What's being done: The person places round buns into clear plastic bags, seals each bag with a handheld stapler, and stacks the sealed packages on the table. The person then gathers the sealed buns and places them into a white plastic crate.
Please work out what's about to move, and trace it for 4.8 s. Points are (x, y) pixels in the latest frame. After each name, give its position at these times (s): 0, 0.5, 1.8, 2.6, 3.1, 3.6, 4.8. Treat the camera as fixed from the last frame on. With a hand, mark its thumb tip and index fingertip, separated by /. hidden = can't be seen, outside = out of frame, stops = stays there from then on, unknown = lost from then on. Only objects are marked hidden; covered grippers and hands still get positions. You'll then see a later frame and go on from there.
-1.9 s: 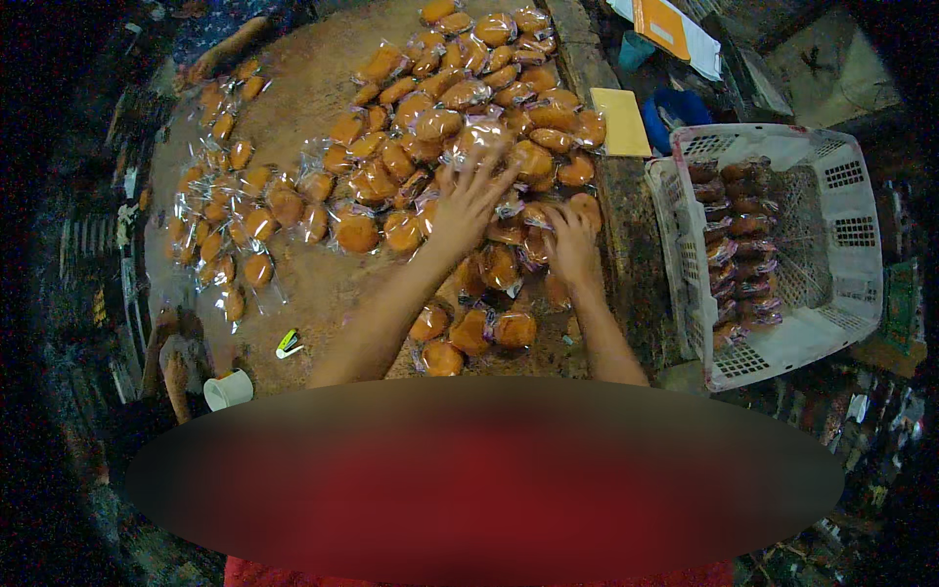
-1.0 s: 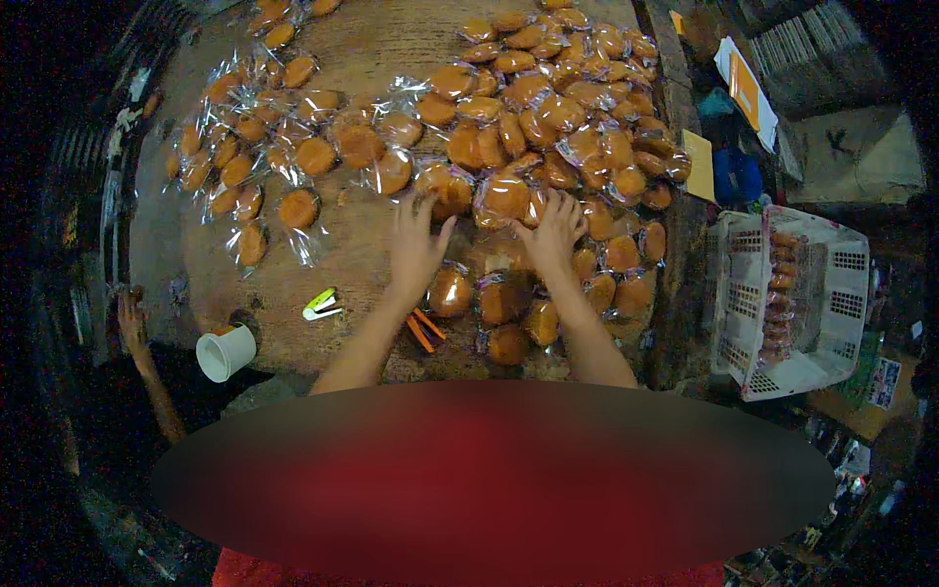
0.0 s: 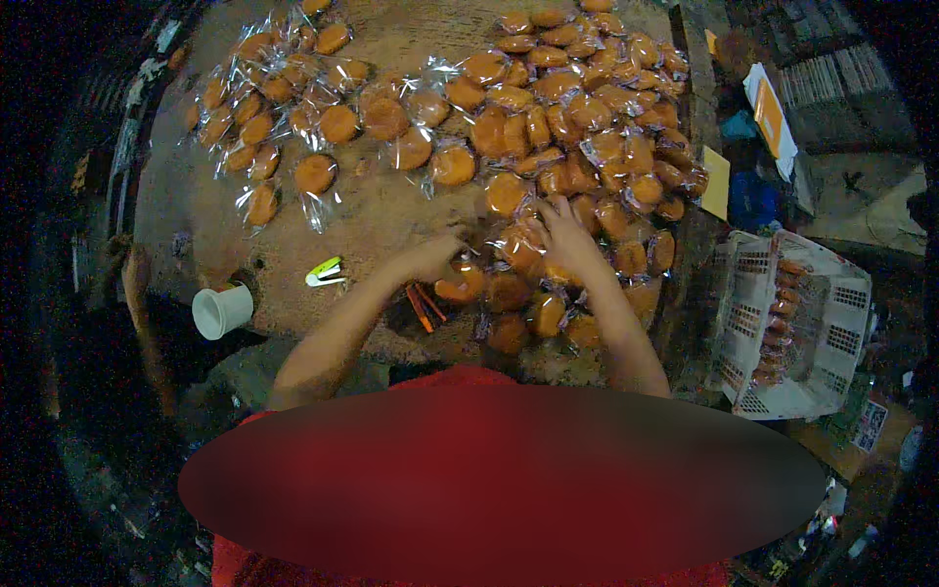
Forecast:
bunch of bagged buns: hidden hidden (475, 334) (482, 337) (488, 333) (476, 329) (439, 317)
bunch of bagged buns: hidden hidden (571, 327) (580, 281) (590, 339) (567, 355) (549, 309)
left hand: (456, 281)/(465, 250) (461, 276)/(470, 258) (472, 362)/(458, 325) (488, 366)/(492, 343) (484, 349)/(488, 337) (476, 354)/(478, 344) (440, 363)/(446, 328)
right hand: (537, 230)/(540, 195) (531, 238)/(536, 207) (574, 338)/(573, 325) (587, 320)/(582, 309) (594, 366)/(594, 338) (580, 376)/(580, 345) (587, 339)/(579, 310)

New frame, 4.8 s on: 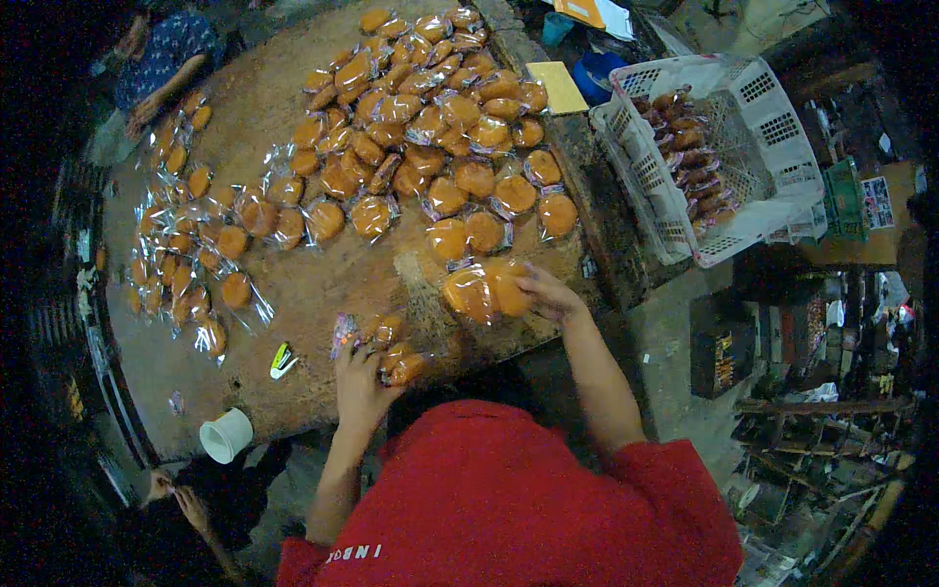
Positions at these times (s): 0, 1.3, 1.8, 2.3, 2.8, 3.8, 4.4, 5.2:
bunch of bagged buns: (390, 349) (696, 122) (700, 133) (711, 121) (711, 121) (711, 121) (711, 121) hidden
bunch of bagged buns: (489, 289) (718, 192) (738, 180) (737, 179) (737, 179) (737, 179) (737, 179) hidden
left hand: (398, 384)/(384, 351) (700, 121)/(697, 115) (700, 131)/(695, 114) (648, 74)/(633, 79) (622, 146)/(609, 149) (706, 121)/(693, 79) (429, 261)/(390, 235) (393, 195)/(371, 167)
right hand: (514, 290)/(498, 271) (723, 193)/(713, 179) (747, 160)/(740, 134) (717, 82)/(687, 91) (741, 102)/(728, 98) (822, 158)/(810, 164) (513, 195)/(545, 167) (393, 126)/(404, 99)

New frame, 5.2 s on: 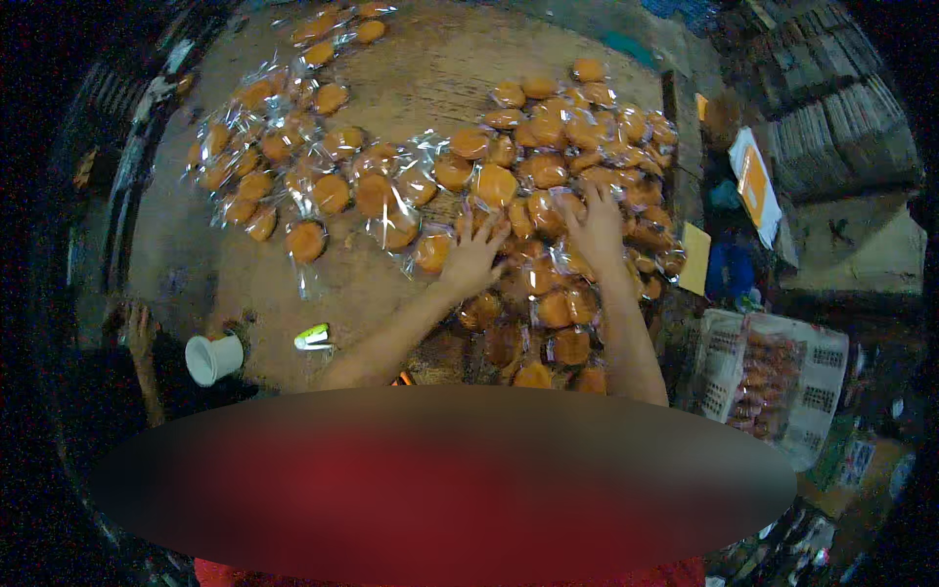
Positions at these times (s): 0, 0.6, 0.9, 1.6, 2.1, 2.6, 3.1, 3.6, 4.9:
left hand: (509, 264)/(506, 224) (460, 304)/(452, 282) (487, 312)/(480, 284) (477, 361)/(466, 333) (445, 330)/(429, 303) (446, 305)/(429, 272) (421, 297)/(403, 284) (475, 344)/(473, 315) (466, 319)/(458, 283)
right hand: (554, 210)/(577, 188) (469, 252)/(475, 217) (494, 249)/(510, 211) (451, 301)/(459, 267) (479, 339)/(499, 316) (493, 298)/(490, 268) (456, 250)/(460, 221) (507, 350)/(539, 334) (519, 294)/(545, 292)

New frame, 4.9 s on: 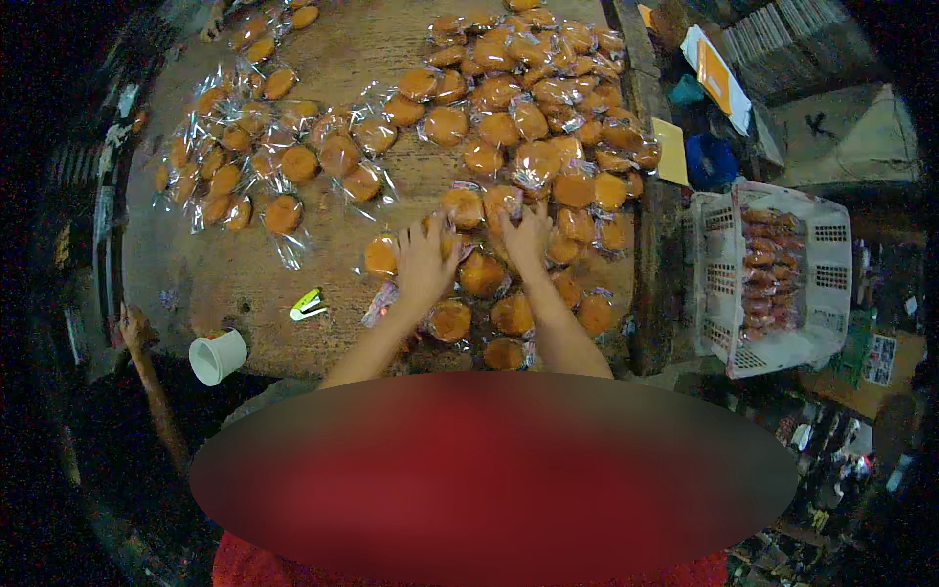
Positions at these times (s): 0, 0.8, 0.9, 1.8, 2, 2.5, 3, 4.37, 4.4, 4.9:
bunch of bagged buns: hidden (404, 275) (403, 274) (428, 298) (445, 317) (418, 324) (457, 288) (436, 312) (437, 310) (497, 287)
bunch of bagged buns: hidden hidden hidden (522, 250) (544, 285) (517, 306) (549, 339) (514, 320) (515, 318) (601, 317)
left hand: (453, 248)/(437, 213) (398, 274)/(395, 247) (403, 278)/(411, 251) (421, 295)/(429, 278) (440, 333)/(451, 315) (411, 312)/(424, 286) (447, 300)/(468, 266) (429, 325)/(426, 297) (431, 327)/(427, 299) (501, 294)/(490, 281)
right hand: (500, 211)/(526, 207) (458, 220)/(472, 183) (466, 215)/(481, 180) (513, 256)/(540, 226) (543, 283)/(561, 251) (523, 300)/(526, 300) (538, 350)/(561, 324) (507, 325)/(519, 300) (510, 326)/(521, 299) (599, 330)/(590, 315)

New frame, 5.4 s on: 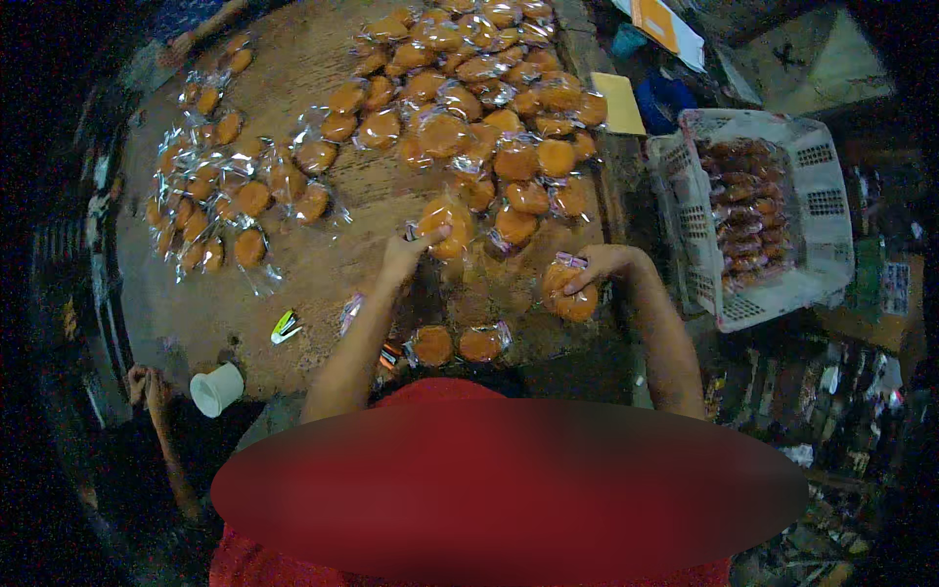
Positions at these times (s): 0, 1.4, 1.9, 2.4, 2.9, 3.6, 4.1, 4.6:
bunch of bagged buns: (445, 230) (356, 287) (412, 298) (689, 138) (784, 161) (783, 173) (773, 166) (788, 189)
bunch of bagged buns: (569, 288) (560, 338) (574, 346) (816, 303) (838, 231) (815, 235) (788, 233) (798, 244)
left hand: (445, 234)/(438, 231) (351, 290)/(357, 285) (414, 309)/(418, 272) (666, 175)/(671, 122) (783, 166)/(786, 146) (782, 159)/(779, 154) (774, 171)/(770, 159) (792, 180)/(787, 161)
right hand: (567, 294)/(563, 283) (551, 368)/(560, 331) (561, 376)/(564, 346) (794, 354)/(807, 321) (831, 270)/(832, 249) (820, 267)/(806, 241) (786, 253)/(777, 238) (803, 154)/(784, 154)

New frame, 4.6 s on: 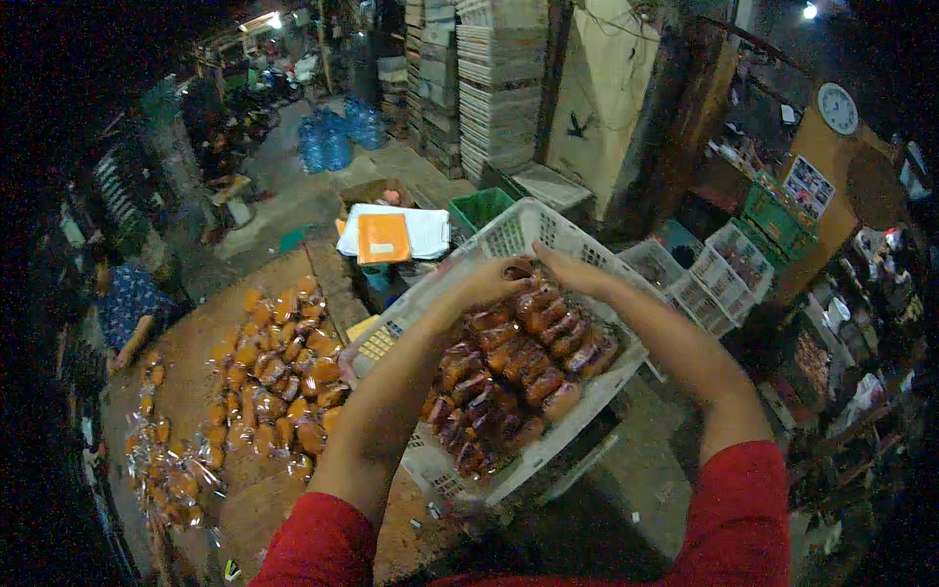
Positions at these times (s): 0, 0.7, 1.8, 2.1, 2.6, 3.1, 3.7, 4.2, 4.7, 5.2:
left hand: (531, 292)/(527, 273) (468, 397)/(448, 368) (462, 401)/(442, 390) (460, 397)/(441, 389) (463, 412)/(439, 396) (464, 414)/(443, 399) (467, 412)/(451, 397) (473, 412)/(460, 394) (464, 411)/(450, 398) (461, 407)/(447, 401)
right hand: (532, 251)/(537, 260) (535, 252)/(536, 265) (509, 260)/(523, 267) (508, 270)/(517, 258) (508, 267)/(528, 238) (513, 278)/(512, 262) (510, 281)/(511, 273) (528, 257)/(535, 276) (545, 271)/(546, 297) (550, 301)/(554, 337)

